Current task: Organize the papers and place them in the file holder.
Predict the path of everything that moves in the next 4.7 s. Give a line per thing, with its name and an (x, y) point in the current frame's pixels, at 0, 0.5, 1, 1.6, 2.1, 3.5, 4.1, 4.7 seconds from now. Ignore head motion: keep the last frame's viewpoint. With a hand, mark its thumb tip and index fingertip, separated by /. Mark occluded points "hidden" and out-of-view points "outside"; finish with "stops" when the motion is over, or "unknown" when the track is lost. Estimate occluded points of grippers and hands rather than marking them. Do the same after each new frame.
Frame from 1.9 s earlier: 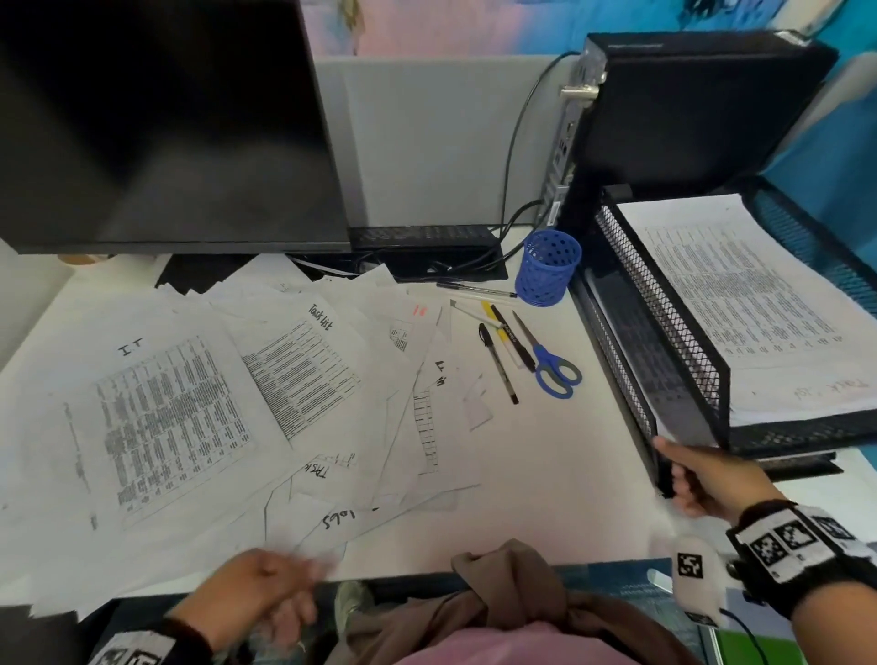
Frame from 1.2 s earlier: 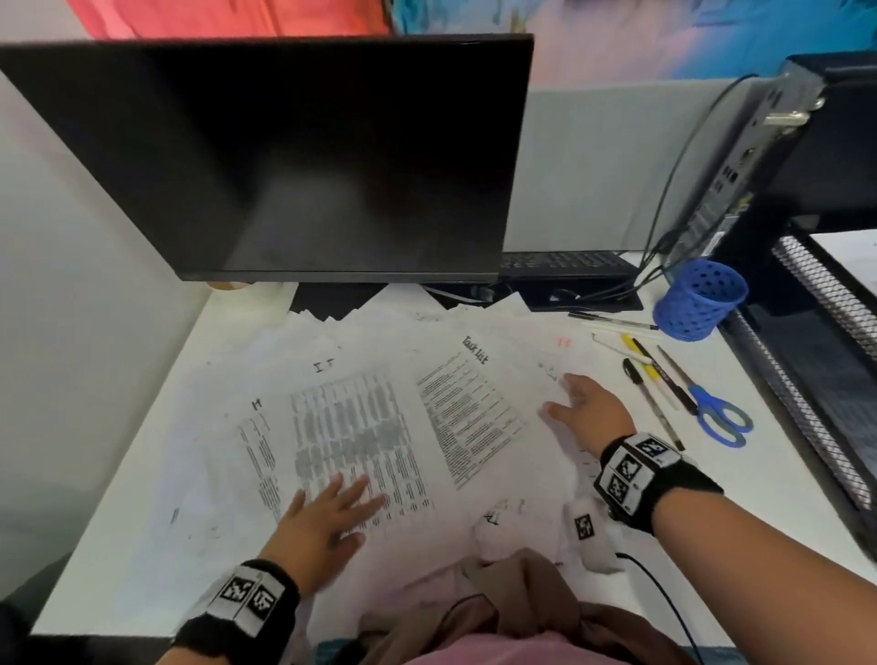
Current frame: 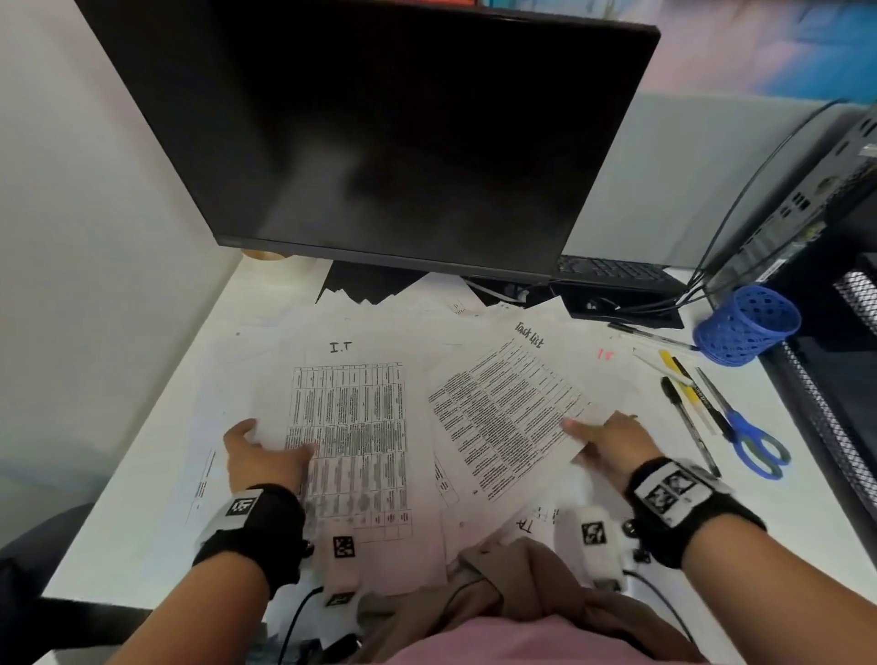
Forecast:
first stack of printed papers marked I.T: (356, 450) (377, 441) (441, 479) (395, 430) (450, 468) (342, 427) (346, 450) (388, 444)
left hand: (310, 443)/(253, 423) (325, 413)/(305, 418) (389, 496)/(388, 469) (348, 424)/(334, 409) (374, 466)/(381, 451) (302, 431)/(280, 421) (292, 448)/(278, 445) (333, 421)/(325, 412)
right hand: (563, 422)/(566, 423) (600, 408)/(605, 411) (578, 428)/(563, 394) (600, 403)/(594, 395) (543, 397)/(530, 397) (496, 397)/(512, 355) (465, 421)/(470, 426) (523, 425)/(528, 406)

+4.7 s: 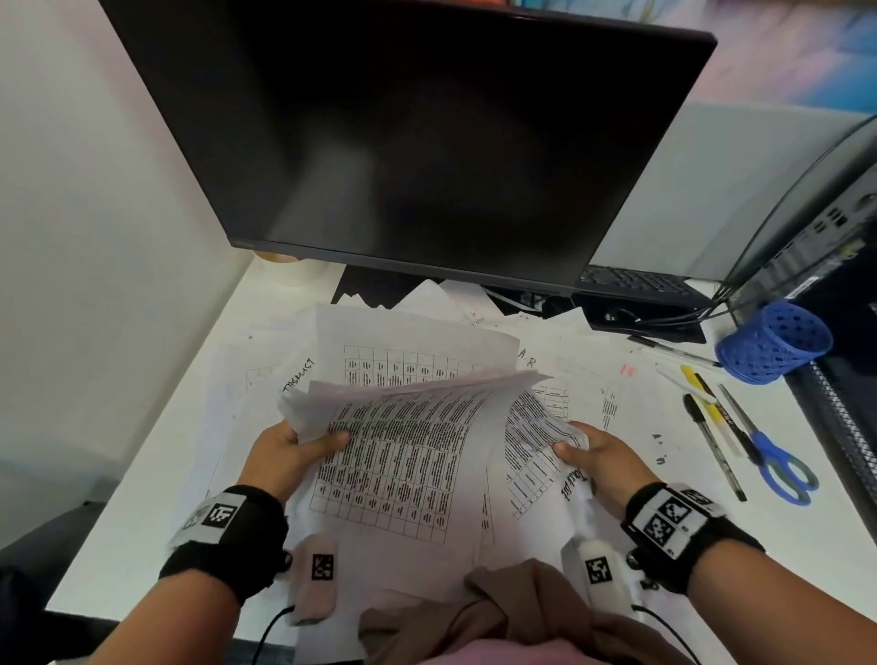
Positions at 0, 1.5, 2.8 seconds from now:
first stack of printed papers marked I.T: (404, 459) (501, 264) (505, 333)
left hand: (349, 435)/(341, 426) (412, 298)/(401, 261) (408, 330)/(411, 299)
right hand: (546, 444)/(547, 421) (602, 338)/(598, 300) (592, 336)/(607, 294)

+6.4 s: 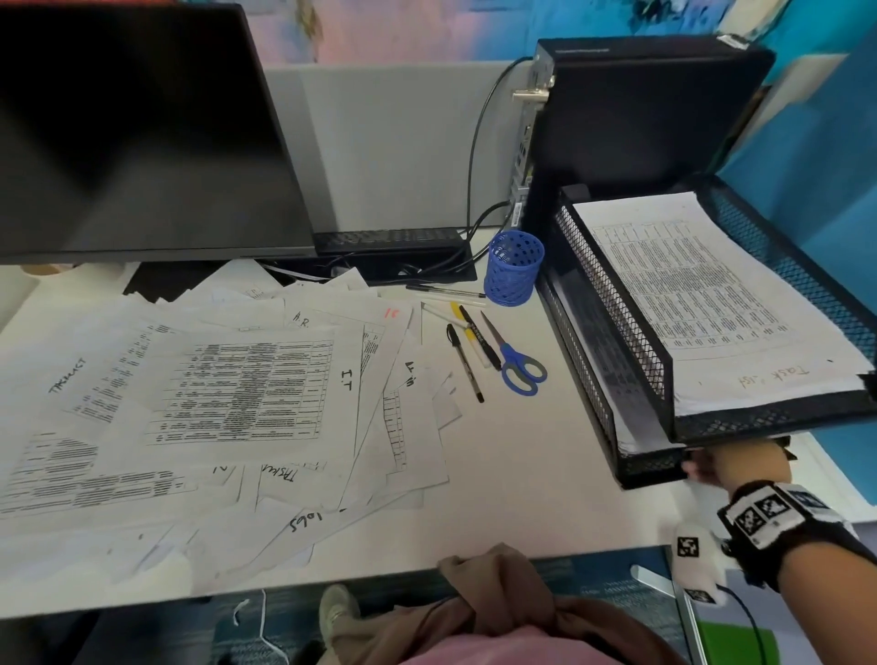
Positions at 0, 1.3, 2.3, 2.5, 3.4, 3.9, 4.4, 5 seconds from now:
second stack of printed papers marked I.T: (247, 392) (224, 417) (165, 457) (184, 429) (153, 359) (207, 409) (180, 410) (180, 357)

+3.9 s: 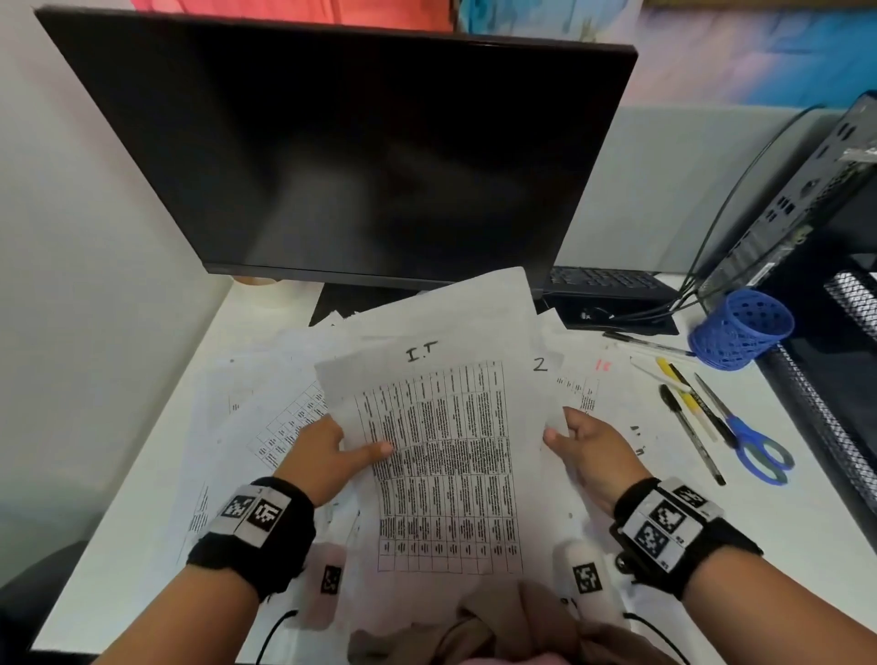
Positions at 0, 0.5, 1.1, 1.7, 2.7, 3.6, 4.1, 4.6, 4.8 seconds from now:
second stack of printed papers marked I.T: (445, 459) (439, 463) (426, 400) (425, 499) (380, 504) (452, 365) (468, 484) (465, 507) (468, 484)
left hand: (391, 440)/(381, 431) (390, 432)/(398, 418) (350, 391)/(347, 382) (363, 490)/(369, 480) (394, 428)/(403, 427) (392, 330)/(395, 296) (407, 474)/(409, 446) (396, 484)/(391, 469) (418, 487)/(411, 449)
right hand: (542, 432)/(533, 417) (572, 397)/(556, 386) (571, 419)/(550, 402) (534, 429)/(531, 430) (586, 445)/(612, 462) (589, 433)/(579, 419) unknown

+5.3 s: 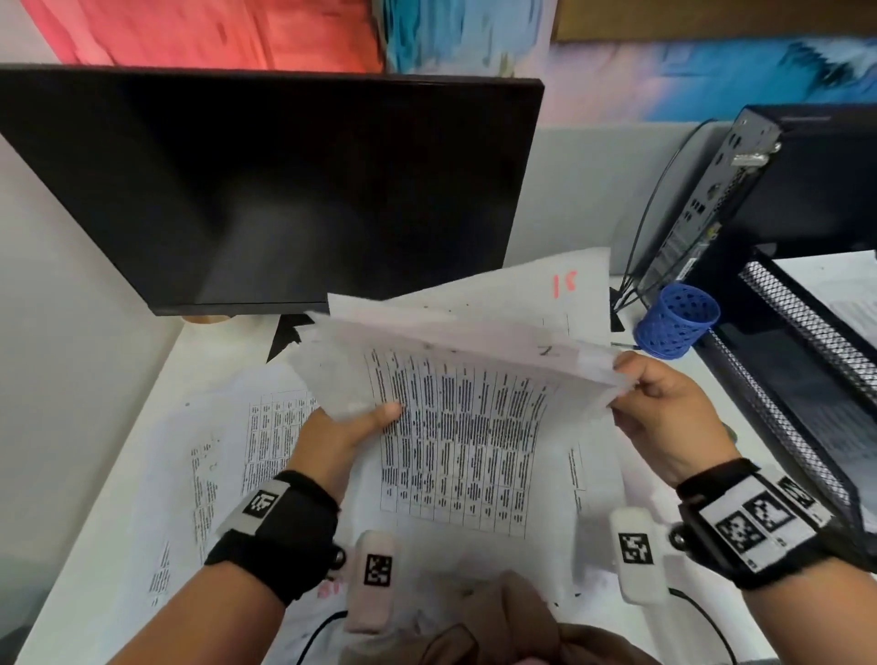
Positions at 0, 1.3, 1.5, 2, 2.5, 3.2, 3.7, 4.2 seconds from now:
second stack of printed papers marked I.T: (459, 432) (487, 369) (485, 366) (482, 364) (482, 372) (487, 362) (509, 359) (516, 388)
left hand: (409, 406)/(393, 389) (445, 377)/(423, 327) (442, 384)/(418, 333) (422, 357)/(411, 330) (410, 354)/(407, 330) (410, 359)/(407, 333) (447, 392)/(438, 363) (480, 421)/(454, 384)
right hand: (595, 395)/(617, 397) (585, 297)/(619, 263) (592, 260)/(611, 221) (606, 258)/(652, 177) (595, 283)/(649, 240) (563, 390)/(560, 364) (564, 414)/(567, 368) (602, 427)/(602, 385)

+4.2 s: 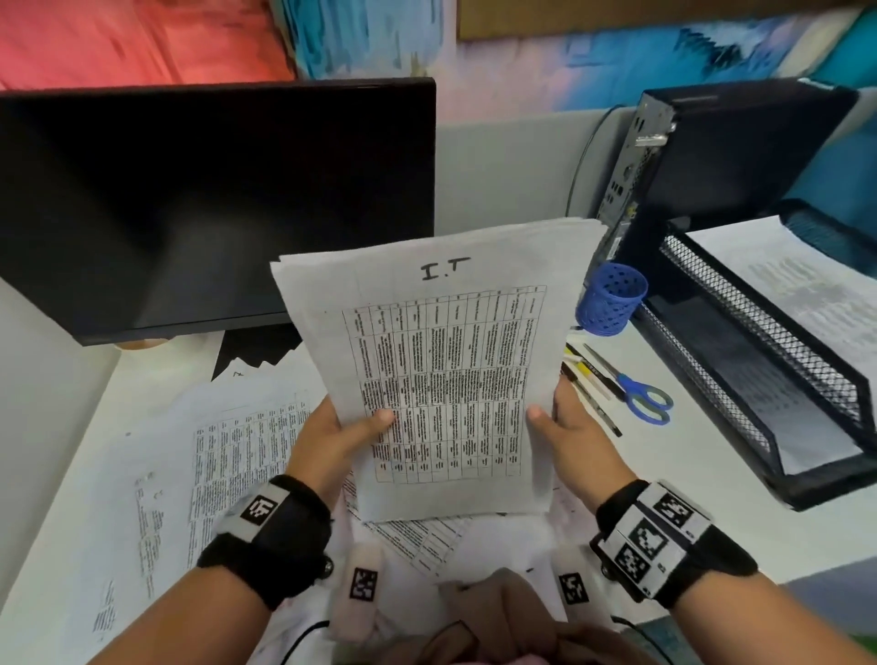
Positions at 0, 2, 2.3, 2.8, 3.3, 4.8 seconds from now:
second stack of printed papers marked I.T: (441, 377) hidden hidden hidden (803, 412) hidden

